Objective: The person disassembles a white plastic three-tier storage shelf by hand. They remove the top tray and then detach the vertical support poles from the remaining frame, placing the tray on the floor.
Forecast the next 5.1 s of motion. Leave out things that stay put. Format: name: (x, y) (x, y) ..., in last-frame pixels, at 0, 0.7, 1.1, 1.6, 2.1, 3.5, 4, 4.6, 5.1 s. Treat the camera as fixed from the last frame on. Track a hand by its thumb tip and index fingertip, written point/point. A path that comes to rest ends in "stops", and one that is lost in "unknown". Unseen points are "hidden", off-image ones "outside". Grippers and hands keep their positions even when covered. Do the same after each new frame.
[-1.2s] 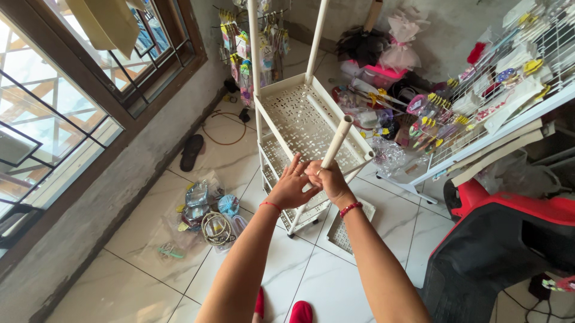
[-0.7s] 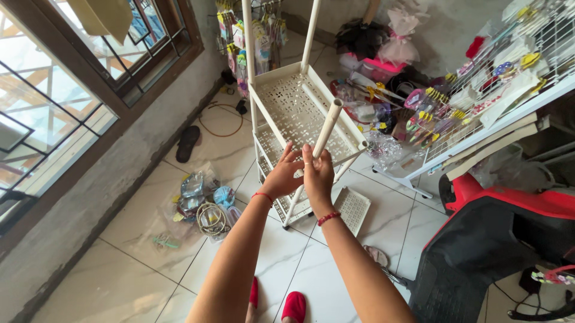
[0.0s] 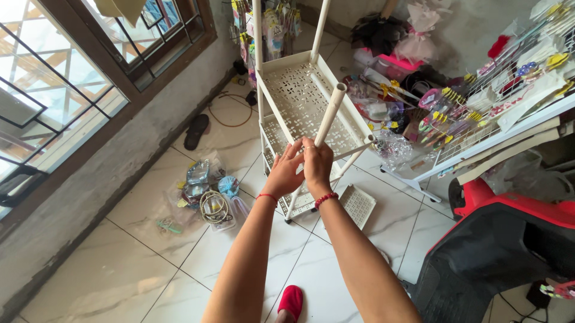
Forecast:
white plastic support pole: (327, 119) (331, 123) (333, 125) (331, 125) (329, 125) (332, 124) (333, 124) (334, 126) (336, 130)
right hand: (307, 139)/(304, 152) (308, 144)/(310, 158) (309, 148)/(313, 159) (307, 151)/(313, 161) (310, 137)/(306, 143) (307, 146)/(313, 157) (307, 147)/(318, 157) (306, 143)/(312, 157) (312, 141)/(308, 154)

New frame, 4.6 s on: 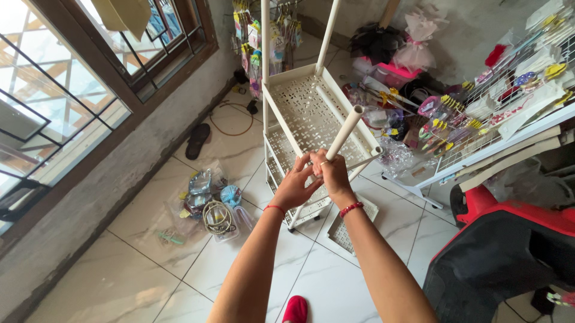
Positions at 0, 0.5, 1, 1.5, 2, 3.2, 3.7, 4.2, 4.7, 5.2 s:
white plastic support pole: (342, 137) (345, 142) (352, 144) (358, 141) (353, 137) (355, 140) (352, 130) (350, 132) (341, 138) (358, 130)

